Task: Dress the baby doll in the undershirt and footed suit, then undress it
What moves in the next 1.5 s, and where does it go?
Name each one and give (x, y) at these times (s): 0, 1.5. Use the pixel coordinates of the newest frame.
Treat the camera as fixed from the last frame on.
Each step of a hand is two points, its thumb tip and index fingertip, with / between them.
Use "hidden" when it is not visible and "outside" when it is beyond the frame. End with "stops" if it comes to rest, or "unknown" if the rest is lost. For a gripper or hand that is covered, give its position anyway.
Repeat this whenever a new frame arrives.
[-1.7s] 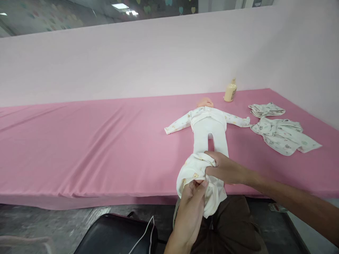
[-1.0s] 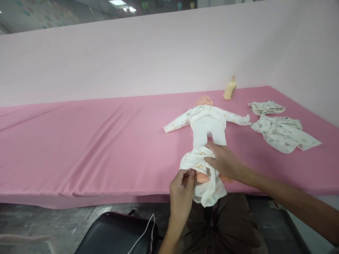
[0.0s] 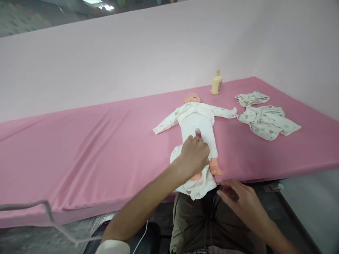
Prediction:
white baby pants with colorful print: (194, 178) (194, 163)
left hand: (207, 159)/(203, 157) (191, 138)/(190, 135)
right hand: (219, 190)/(220, 189) (219, 160)/(214, 162)

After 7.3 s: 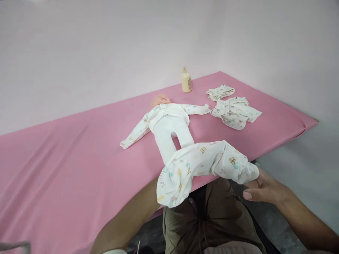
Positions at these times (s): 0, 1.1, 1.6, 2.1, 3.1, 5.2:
white baby pants with colorful print: (201, 162) (194, 168) (196, 175) (198, 171) (195, 180) (202, 188)
right hand: (244, 195)/(225, 171) (215, 201)/(197, 167) (200, 174)/(195, 157) (211, 158)/(206, 151) (189, 176)/(193, 188) (208, 173)/(203, 163)

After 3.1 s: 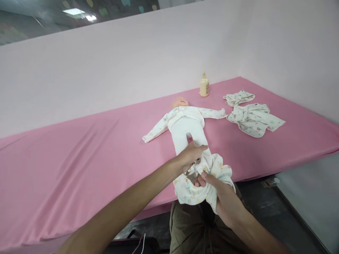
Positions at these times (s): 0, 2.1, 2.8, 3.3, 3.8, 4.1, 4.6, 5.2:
white baby pants with colorful print: (207, 178) (213, 187) (212, 179) (214, 171) (214, 173) (211, 169) stops
left hand: (209, 146)/(202, 148) (211, 150)/(193, 137) unknown
right hand: (203, 172)/(205, 184) (221, 173)/(216, 164) (210, 162)/(208, 155) (208, 166)/(206, 159) (208, 183)/(205, 166) (214, 188)/(206, 171) (218, 179)/(220, 172) (211, 178)/(207, 149)

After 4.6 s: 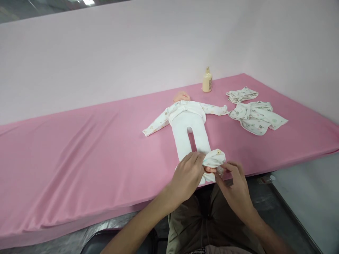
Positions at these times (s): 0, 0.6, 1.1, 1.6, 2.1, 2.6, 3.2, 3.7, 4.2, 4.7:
white baby pants with colorful print: (211, 162) (210, 163) (204, 161) (203, 166) (202, 168) (201, 156) (202, 157) (201, 157) (202, 157) (204, 157)
left hand: (201, 165)/(208, 160) (201, 172)/(208, 154) (200, 160)/(202, 155) (203, 164)/(200, 155) (185, 168)/(184, 166) (181, 142)/(177, 148) (167, 116)/(172, 117) (166, 105)/(171, 105) (168, 105)/(175, 103) (168, 105)/(176, 104)
right hand: (218, 174)/(220, 168) (211, 173)/(208, 145) (214, 161)/(209, 150) (210, 150)/(209, 154) (217, 160)/(213, 159) (208, 138)/(214, 138) (207, 138)/(210, 137) (208, 139)/(211, 138) (206, 132)/(209, 134) (195, 130)/(197, 130)

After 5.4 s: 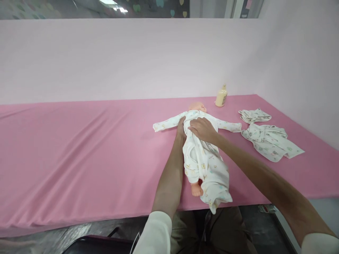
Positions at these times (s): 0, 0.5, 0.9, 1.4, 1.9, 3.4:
right hand: (189, 128)/(192, 132) (214, 144)/(215, 147) (218, 144)/(222, 146) (217, 140)/(214, 138) (217, 138)/(218, 139) (196, 136)/(196, 136)

